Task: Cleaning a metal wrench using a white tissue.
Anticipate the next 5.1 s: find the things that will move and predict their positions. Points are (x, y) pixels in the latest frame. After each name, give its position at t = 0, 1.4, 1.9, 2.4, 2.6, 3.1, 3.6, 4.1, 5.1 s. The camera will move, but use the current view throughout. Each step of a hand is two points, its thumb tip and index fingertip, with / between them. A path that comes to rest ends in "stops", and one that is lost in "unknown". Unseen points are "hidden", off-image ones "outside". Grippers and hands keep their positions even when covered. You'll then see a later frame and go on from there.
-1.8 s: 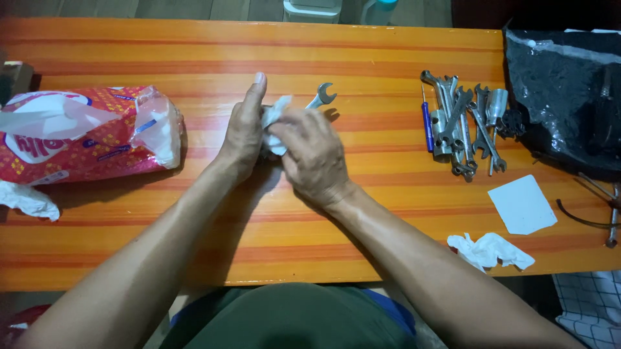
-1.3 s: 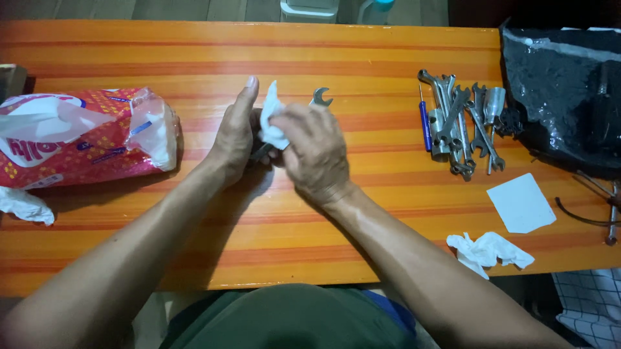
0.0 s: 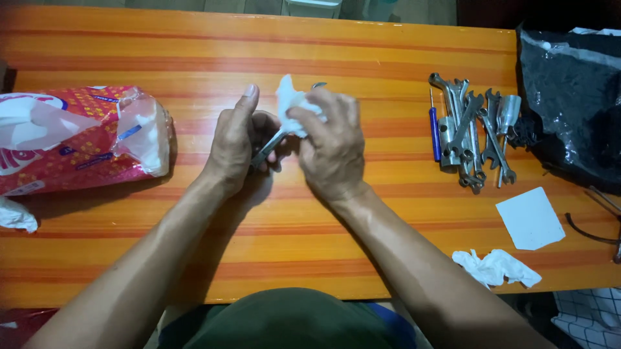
silver combination wrench: (286, 129) (281, 109) (283, 111) (280, 109) (281, 111) (285, 116) (282, 113) (267, 122) (264, 119)
crumpled white tissue: (295, 108) (315, 82) (316, 90) (297, 103) (285, 127) (298, 119) (300, 113) (248, 113) (223, 147)
left hand: (246, 88)/(284, 133) (282, 117)/(292, 99) (282, 120)/(294, 104) (277, 120)/(295, 102) (275, 124)/(293, 104) (277, 131)/(292, 112) (273, 127)/(285, 112) (234, 98)/(255, 114) (185, 66)/(266, 116)
right hand: (299, 129)/(295, 114) (314, 89)/(311, 71) (316, 85)/(310, 86) (311, 91)/(296, 95) (292, 112)/(284, 123) (305, 103)/(298, 108) (301, 104)/(291, 103) (254, 137)/(246, 113) (241, 171)/(219, 158)

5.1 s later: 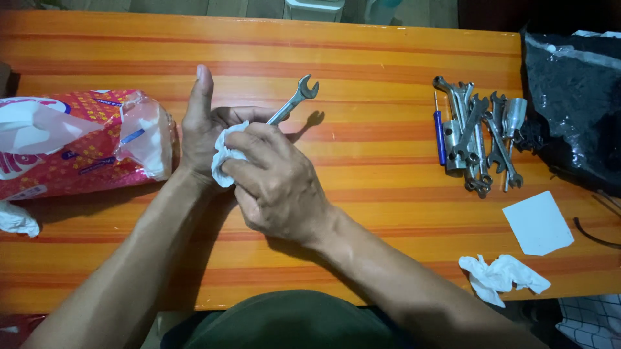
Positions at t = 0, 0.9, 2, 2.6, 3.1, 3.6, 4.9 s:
silver combination wrench: (270, 124) (274, 134) (278, 135) (275, 134) stops
crumpled white tissue: (229, 151) (284, 104) (286, 107) (281, 110) (269, 118) (265, 121) (247, 131)
left hand: (194, 71)/(271, 122) (207, 78)/(282, 129) (214, 82)/(282, 133) (214, 83)/(277, 137) (217, 83)/(274, 133) (217, 87)/(279, 130) (228, 93)/(281, 119)
right hand: (245, 176)/(225, 162) (298, 127)/(285, 116) (306, 122)/(289, 117) (291, 131)/(284, 119) (280, 144)/(271, 131) (274, 149)/(268, 136) (271, 155)/(251, 142)

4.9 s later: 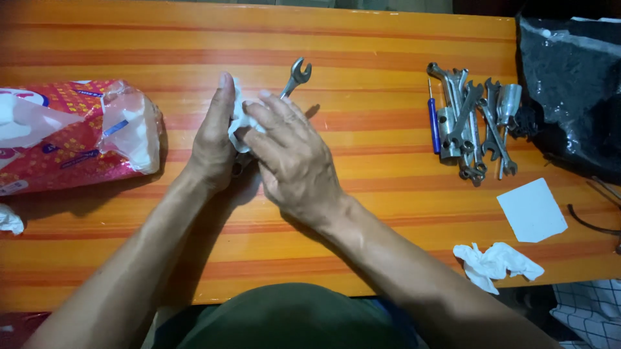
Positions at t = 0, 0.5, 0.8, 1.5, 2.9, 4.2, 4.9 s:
crumpled white tissue: (243, 118) (248, 112) (265, 92) (269, 99) (278, 85) (255, 110) (258, 117)
left hand: (221, 79)/(278, 106) (224, 87)/(272, 110) (246, 93)/(272, 136) (249, 97)/(281, 132) (243, 89)/(257, 142) (232, 84)/(265, 122) (230, 81)/(261, 132)
right hand: (268, 144)/(247, 130) (276, 130)/(251, 111) (293, 120)/(269, 91) (287, 124)/(266, 100) (291, 119)/(278, 94) (281, 129)/(265, 120) (282, 139)/(268, 122)

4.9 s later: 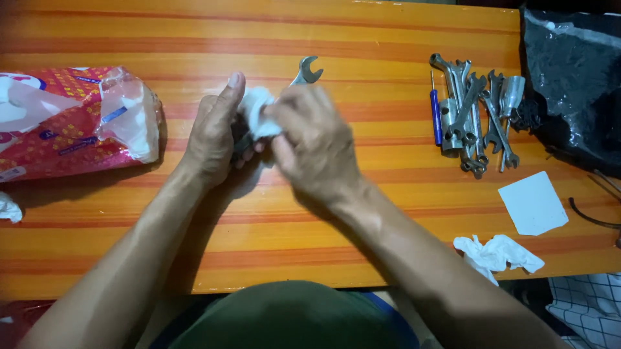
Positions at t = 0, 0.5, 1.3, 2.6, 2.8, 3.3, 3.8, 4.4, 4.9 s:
crumpled white tissue: (259, 111) (249, 126) (285, 78) (271, 106) (278, 97) (281, 94) (283, 92) (278, 95) (287, 91)
left hand: (232, 74)/(262, 127) (236, 83)/(262, 128) (239, 86)/(279, 120) (237, 83)/(255, 133) (232, 81)/(272, 128) (237, 81)/(274, 125) (236, 83)/(274, 128) (236, 83)/(272, 133) (235, 82)/(277, 129)
right hand: (283, 134)/(269, 116) (269, 148)/(255, 128) (303, 100)/(292, 76) (289, 135)/(274, 114) (302, 112)/(283, 97) (292, 109)/(288, 82) (300, 106)/(293, 89) (296, 110)/(291, 96) (292, 106)/(291, 90)

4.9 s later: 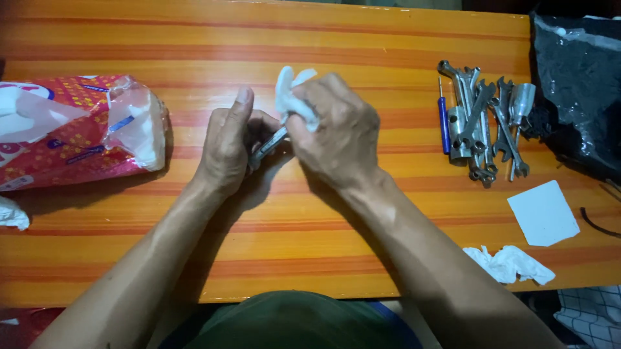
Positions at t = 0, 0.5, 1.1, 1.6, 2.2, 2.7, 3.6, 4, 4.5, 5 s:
silver combination wrench: (287, 127) (286, 120) (286, 122) (288, 122) (288, 120) (287, 119) (283, 113) stops
crumpled white tissue: (294, 97) (293, 85) (286, 94) (298, 86) (291, 88) (292, 86) (251, 132) (252, 129) (253, 131) (255, 126)
left hand: (241, 89)/(283, 135) (234, 90)/(282, 132) (234, 91)/(282, 130) (236, 89)/(286, 131) (232, 88)/(283, 130) (231, 88)/(281, 130) (228, 83)/(282, 111) (225, 82)/(277, 107) (226, 83)/(279, 108) (234, 84)/(284, 108)
right hand: (298, 112)/(298, 96) (317, 110)/(307, 91) (307, 109)/(298, 104) (310, 104)/(306, 96) (309, 113)/(300, 97) (318, 112)/(299, 94) (276, 154)/(259, 140) (274, 155)/(265, 131) (290, 143)/(272, 123) (286, 139)/(272, 122)

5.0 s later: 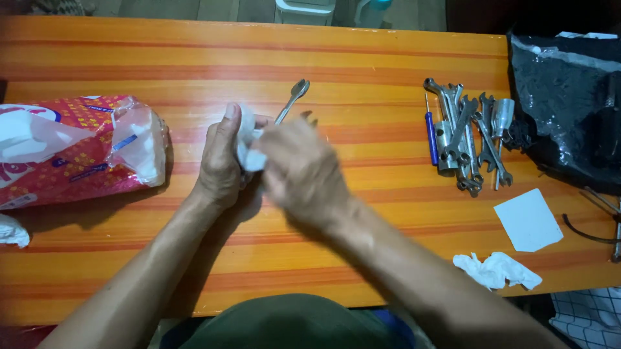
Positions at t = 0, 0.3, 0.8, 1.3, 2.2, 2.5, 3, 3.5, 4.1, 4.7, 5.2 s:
silver combination wrench: (275, 126) (275, 130) (269, 128) (277, 132) (281, 128) (279, 116) (281, 124) (279, 131) (283, 134) (290, 132) (283, 130)
crumpled white tissue: (249, 142) (283, 95) (269, 98) (268, 117) (265, 105) (306, 84) (295, 73) (249, 111) (272, 122) (278, 104) (288, 90)
left hand: (228, 103)/(278, 125) (233, 110)/(276, 133) (236, 105)/(275, 125) (260, 114)/(283, 142) (246, 109)/(267, 137) (263, 114)/(275, 125) (230, 94)/(297, 123) (205, 82)/(274, 139) (229, 101)/(270, 139) (277, 146)/(290, 140) (262, 131)/(277, 128)
right hand: (279, 154)/(265, 138) (299, 114)/(290, 102) (289, 126)/(273, 111) (287, 138)/(270, 131) (277, 164)/(259, 144) (302, 109)/(299, 83) (326, 95)/(309, 86) (277, 151)/(262, 139) (278, 143)/(266, 120) (313, 122)/(296, 104) (301, 120)/(292, 109)

